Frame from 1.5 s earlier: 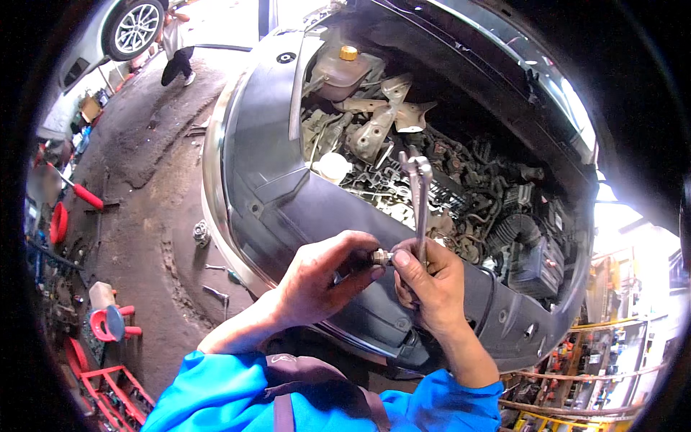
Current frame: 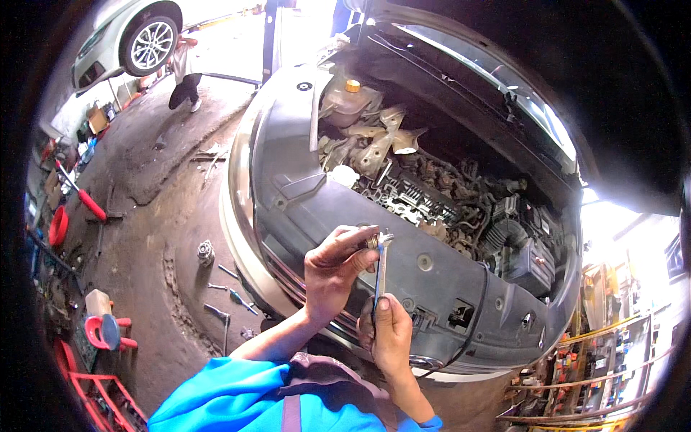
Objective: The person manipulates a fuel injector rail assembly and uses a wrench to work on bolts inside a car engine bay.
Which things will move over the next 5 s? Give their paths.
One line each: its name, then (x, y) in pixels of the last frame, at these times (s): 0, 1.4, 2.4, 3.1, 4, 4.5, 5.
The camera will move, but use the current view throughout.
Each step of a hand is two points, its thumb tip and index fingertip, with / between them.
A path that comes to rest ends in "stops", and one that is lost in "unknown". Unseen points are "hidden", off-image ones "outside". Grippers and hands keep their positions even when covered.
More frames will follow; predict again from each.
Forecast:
silver combination wrench: (380, 275) (322, 316) hidden hidden (326, 352) (333, 364) (327, 359)
silver combination wrench: hidden (419, 300) (373, 329) (353, 367) (366, 379) (374, 385) (371, 383)
metal stud bolt with nuts: (376, 241) (354, 258) (355, 309) (336, 342) (352, 347) (366, 358) (363, 351)
left hand: (376, 257)/(376, 231) (352, 263)/(364, 243) (359, 318)/(366, 303) (334, 352)/(349, 335) (309, 367)/(308, 374) (317, 375)/(308, 380) (308, 367)/(291, 374)
right hand: (385, 300)/(373, 314) (410, 306)/(404, 287) (379, 345)/(382, 331) (359, 382)/(353, 382) (370, 390)/(360, 394) (369, 400)/(365, 405) (369, 397)/(361, 406)

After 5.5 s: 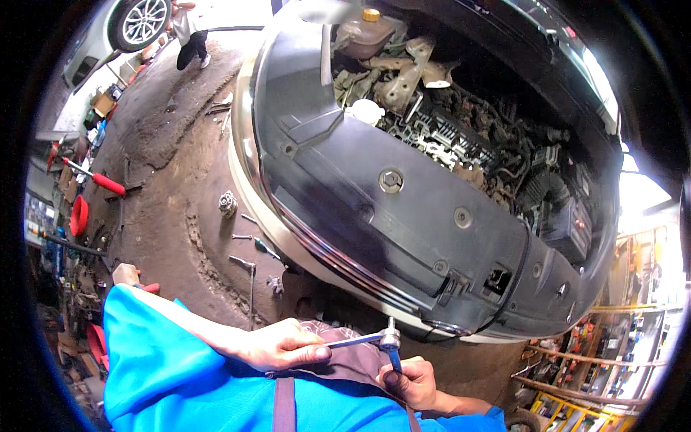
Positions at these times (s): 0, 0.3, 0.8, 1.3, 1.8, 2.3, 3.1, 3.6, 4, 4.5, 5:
silver combination wrench: (348, 342) (353, 336) (375, 312) (391, 283) (405, 262) (441, 229) (404, 183) (405, 182) (403, 182) (440, 210) (458, 200)
silver combination wrench: (396, 364) (398, 358) (425, 334) (485, 319) (486, 295) (471, 298) (430, 285) (416, 278) (425, 268) (475, 269) (486, 259)
metal stud bolt with nuts: (391, 332) (395, 327) (424, 296) (431, 263) (462, 272) (447, 283) (436, 232) (428, 236) (430, 227) (446, 260) (463, 244)
left hand: (325, 354)/(312, 361) (326, 349)/(312, 355) (353, 329)/(340, 334) (372, 306)/(363, 315) (394, 286)/(380, 294) (443, 274)/(441, 267) (421, 227)/(427, 220) (415, 222)/(423, 220) (416, 221)/(423, 217) (436, 250)/(440, 246) (460, 237)/(459, 230)
right hand: (391, 378)/(385, 387) (387, 373)/(381, 375) (413, 352)/(407, 354) (453, 334)/(446, 335) (450, 281)/(462, 278) (435, 292)/(448, 281) (443, 290)/(400, 326) (410, 295)/(389, 307) (433, 284)/(401, 289) (457, 278)/(445, 268) (455, 257)/(468, 248)

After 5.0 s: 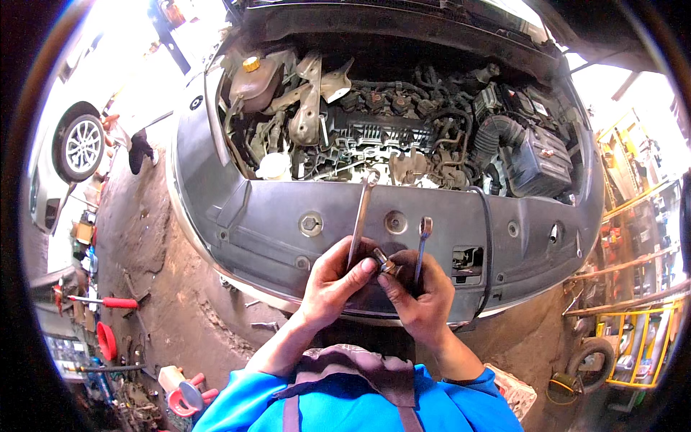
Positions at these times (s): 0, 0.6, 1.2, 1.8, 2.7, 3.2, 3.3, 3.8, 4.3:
silver combination wrench: (358, 225) (372, 251) (331, 184) (433, 168) hidden hidden hidden hidden hidden
silver combination wrench: (419, 265) (451, 252) (463, 220) (464, 175) (418, 114) (432, 108) (426, 110) (429, 103) (424, 113)
metal stud bolt with nuts: (384, 262) (418, 243) (433, 221) (413, 188) hidden hidden hidden hidden hidden
left hand: (371, 262)/(376, 251) (366, 278)/(372, 269) (350, 208)/(359, 208) (429, 193)/(419, 203) (360, 154)/(357, 152) (358, 172)/(350, 174) (349, 179)/(341, 181) (339, 182)/(332, 186) (337, 180)/(331, 186)
right hand: (382, 279)/(395, 262) (413, 261)/(429, 243) (433, 237)/(445, 222) (445, 192)/(442, 179) (430, 123)/(432, 115) (438, 115)/(445, 113) (435, 116)/(441, 114) (441, 113)/(444, 111) (438, 128)/(440, 114)

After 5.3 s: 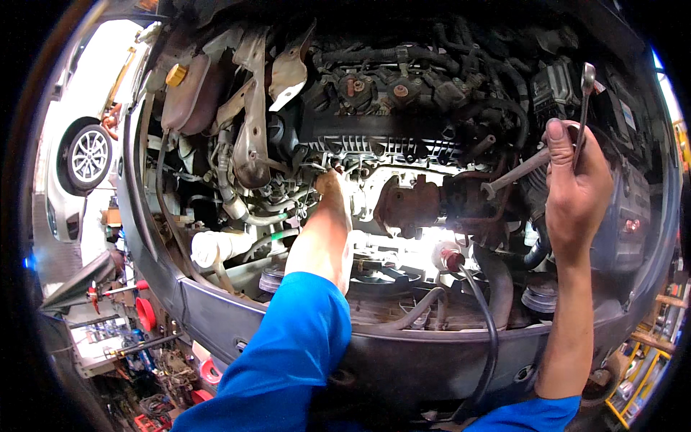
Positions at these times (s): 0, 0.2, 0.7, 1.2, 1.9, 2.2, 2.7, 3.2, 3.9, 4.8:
silver combination wrench: (520, 171) (519, 170) (513, 167) (515, 168) (511, 171) (509, 169) (509, 171) stops
silver combination wrench: (582, 124) (577, 128) (572, 127) (576, 126) (570, 125) (565, 124) (559, 125) (547, 120) (542, 119) (539, 124)
left hand: (340, 167)/(342, 177) (329, 161)/(339, 167) (328, 163)/(338, 172) (350, 170)/(343, 175) (341, 167)/(338, 178) (339, 170)/(337, 174) (341, 169)/(339, 179) (345, 183)/(328, 177) (340, 183)/(327, 186) (350, 186)/(333, 178)
right hand: (555, 127)/(550, 136) (550, 128)/(550, 138) (543, 125)/(545, 132) (545, 126)/(546, 133) (541, 126)/(543, 130) (537, 127)/(538, 126) (532, 129)/(536, 136) (521, 126)/(528, 144) stops

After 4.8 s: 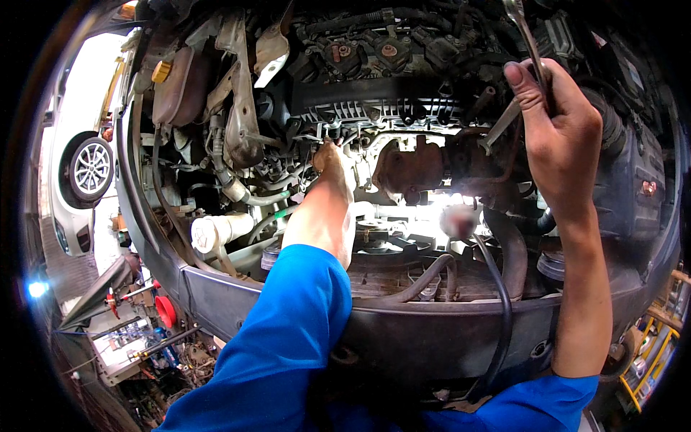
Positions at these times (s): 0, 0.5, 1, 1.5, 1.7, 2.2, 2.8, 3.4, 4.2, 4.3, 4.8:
silver combination wrench: (505, 119) (506, 122) (505, 123) (504, 125) (505, 124) (511, 134) hidden hidden hidden hidden hidden
silver combination wrench: (537, 63) (533, 63) (529, 63) (527, 69) (526, 71) (524, 71) (513, 69) (502, 47) (476, 6) (487, 12) (488, 19)
left hand: (352, 158)/(333, 152) (338, 137)/(337, 147) (333, 143)/(334, 149) (352, 156)/(332, 138) (346, 147)/(330, 146) (324, 141)/(331, 139) (321, 138)/(325, 139) (313, 134)/(312, 135) (317, 135)/(319, 136) stops
right hand: (513, 69)/(523, 89) (508, 72)/(514, 84) (505, 72)/(512, 86) (501, 75)/(509, 82) (503, 74)/(508, 79) (512, 73)/(527, 94) (503, 80)/(512, 89) (527, 100)/(530, 122) (520, 96)/(518, 115) (526, 97)/(522, 115) (520, 98)/(516, 112)

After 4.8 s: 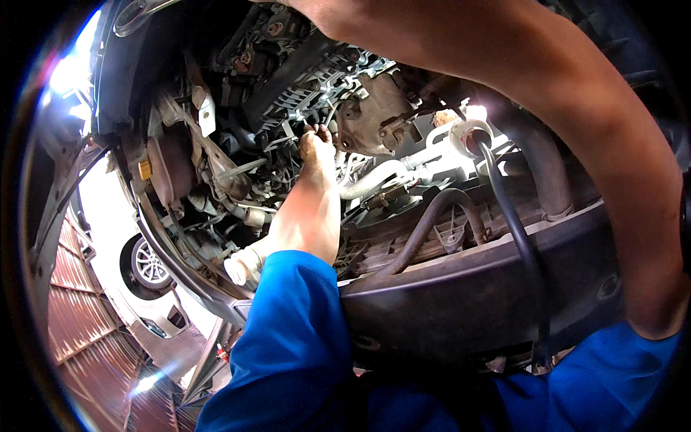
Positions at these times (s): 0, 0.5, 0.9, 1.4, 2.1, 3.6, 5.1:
silver combination wrench: (153, 5) (181, 7) (171, 6) outside outside outside (205, 13)
left hand: (310, 128)/(309, 125) (303, 133)/(312, 133) (298, 131)/(309, 137) (316, 124)/(316, 133) (310, 120)/(312, 135) (318, 110)/(300, 135) (311, 133)/(308, 141)
right hand: outside outside outside outside outside outside outside/(304, 1)

